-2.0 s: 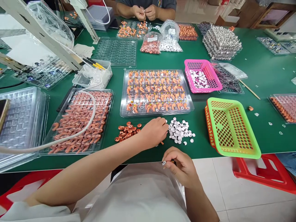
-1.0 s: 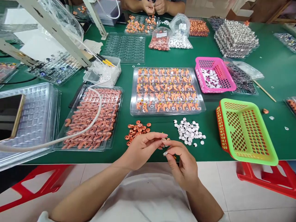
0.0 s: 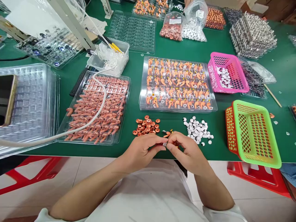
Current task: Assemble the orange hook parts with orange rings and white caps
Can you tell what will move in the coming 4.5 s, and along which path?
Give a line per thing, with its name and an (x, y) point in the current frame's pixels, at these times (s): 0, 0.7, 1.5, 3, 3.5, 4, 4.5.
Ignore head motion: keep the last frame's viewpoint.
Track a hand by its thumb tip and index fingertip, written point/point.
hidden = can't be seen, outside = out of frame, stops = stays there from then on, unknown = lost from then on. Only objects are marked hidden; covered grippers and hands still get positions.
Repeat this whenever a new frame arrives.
orange hook part: (167, 145) (167, 150) (171, 151) (173, 154) (176, 154) (183, 145) (176, 147)
white cap: (165, 144) (165, 150) (167, 147) (170, 153) (173, 154) (181, 145) (174, 147)
orange ring: hidden hidden hidden hidden hidden (169, 134) (171, 146)
left hand: (163, 145)/(169, 143) (164, 150)/(171, 149) (167, 148)/(169, 147) (161, 148)/(166, 145) (157, 121)/(157, 122) (169, 137)/(171, 137) (171, 148)/(178, 145)
right hand: (168, 143)/(170, 151) (170, 149)/(172, 155) (171, 155)/(171, 150) (175, 155)/(173, 157) (178, 155)/(177, 159) (186, 147)/(185, 150) (179, 146)/(180, 152)

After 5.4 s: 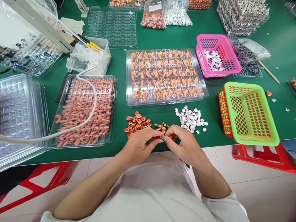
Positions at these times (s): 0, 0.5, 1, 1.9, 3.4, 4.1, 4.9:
orange hook part: (164, 137) (164, 144) (162, 141) (165, 136) (166, 144) (167, 153) (165, 141)
orange ring: (161, 138) (161, 142) (159, 141) (161, 142) hidden hidden (162, 148)
left hand: (161, 138)/(164, 137) (158, 143)/(164, 142) (158, 143)/(163, 141) (160, 143)/(162, 144) (158, 145)/(165, 144) (158, 143)/(163, 137) (163, 144)/(163, 140)
right hand: (166, 138)/(167, 142) (162, 141)/(165, 142) (161, 140)/(164, 143) (164, 138)/(163, 133) (169, 144)/(167, 143) (170, 155)/(165, 151) (171, 144)/(169, 139)

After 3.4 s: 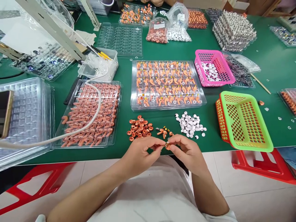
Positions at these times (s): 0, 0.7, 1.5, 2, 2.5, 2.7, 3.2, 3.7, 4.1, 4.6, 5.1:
orange hook part: (167, 146) (168, 155) (167, 143) (167, 142) (168, 139) (169, 139) (172, 139) (173, 136) (171, 138) stops
orange ring: hidden hidden (163, 150) (166, 147) (168, 144) hidden hidden hidden hidden hidden hidden
left hand: (160, 147)/(166, 147) (160, 144)/(164, 139) (165, 146)/(164, 142) (164, 145)/(167, 143) (163, 141)/(170, 137) (167, 141)/(172, 137) (172, 141)/(172, 138) (173, 137)/(174, 134) (172, 140)/(171, 137) (170, 140)/(171, 137) (169, 142)/(172, 136)
right hand: (170, 146)/(168, 146) (170, 157)/(166, 151) (171, 146)/(170, 141) (170, 143)/(168, 140) (172, 142)/(169, 141) (174, 141)/(171, 140) (176, 141)/(174, 140) (175, 142)/(172, 140) (175, 142)/(174, 140) (174, 143)/(171, 144) (175, 142)/(170, 142)

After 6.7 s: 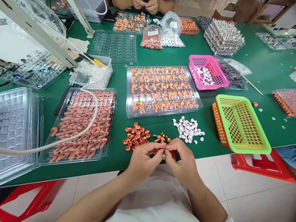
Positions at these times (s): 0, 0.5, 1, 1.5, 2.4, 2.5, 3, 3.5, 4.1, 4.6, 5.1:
orange hook part: (165, 149) (165, 150) (162, 145) (166, 143) (167, 146) (167, 146) (168, 145) (167, 150) (168, 154) stops
white cap: (164, 155) (164, 157) (161, 153) (164, 149) hidden hidden hidden hidden hidden hidden hidden
orange ring: (164, 157) (164, 158) (161, 153) (164, 149) hidden hidden hidden hidden hidden hidden hidden
left hand: (164, 151)/(168, 147) (163, 151)/(168, 148) (161, 147)/(164, 146) (165, 144)/(165, 142) (165, 146)/(166, 143) (164, 146)/(167, 143) (164, 149)/(171, 142) (165, 152)/(169, 151) (164, 157)/(169, 156) stops
right hand: (168, 151)/(168, 155) (168, 151)/(169, 156) (167, 148)/(164, 149) (168, 154)/(161, 151) (169, 151)/(166, 147) (170, 151)/(167, 147) (170, 151)/(168, 145) (171, 154)/(168, 148) (171, 156)/(168, 150) stops

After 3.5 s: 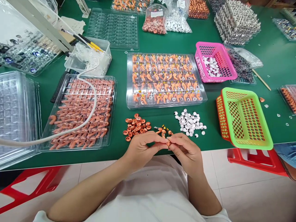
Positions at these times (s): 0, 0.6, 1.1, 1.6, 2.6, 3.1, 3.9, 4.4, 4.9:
orange hook part: (168, 142) (169, 147) (168, 147) (167, 146) (167, 146) (167, 146) (166, 150) stops
left hand: (166, 144)/(170, 144) (164, 149)/(170, 148) (164, 150)/(169, 148) (164, 149)/(169, 148) (159, 152)/(169, 146) (161, 151)/(169, 148) (166, 152)/(163, 153) (165, 150)/(163, 152) (170, 153)/(166, 151)
right hand: (172, 146)/(169, 140) (172, 149)/(169, 142) (171, 149)/(168, 143) (170, 149)/(168, 143) (168, 150)/(166, 144) (168, 150)/(165, 144) (170, 154)/(164, 148) (169, 153)/(164, 148) (173, 154)/(165, 148)

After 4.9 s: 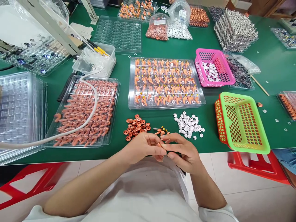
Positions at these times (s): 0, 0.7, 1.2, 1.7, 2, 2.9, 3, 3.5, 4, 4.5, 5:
orange hook part: (164, 149) (166, 147) (166, 147) (165, 148) (163, 149) (162, 148) (162, 149) (161, 150) (160, 150) (157, 147) (162, 145)
left hand: (168, 153)/(164, 151) (163, 151)/(168, 149) (163, 149)/(170, 147) (166, 150)/(167, 148) (164, 150)/(163, 149) (160, 148)/(160, 144) (161, 152)/(161, 138) (164, 159)/(165, 141) (164, 159)/(165, 141) (162, 153)/(161, 139) (164, 154)/(161, 145)
right hand: (171, 154)/(163, 147) (168, 148)/(168, 146) (168, 147)/(169, 146) (168, 151)/(165, 149) (164, 153)/(164, 151) (162, 154)/(157, 144) (163, 153)/(158, 144) (165, 155)/(159, 147) (163, 156)/(158, 146) (160, 154)/(155, 143) (166, 147)/(161, 147)

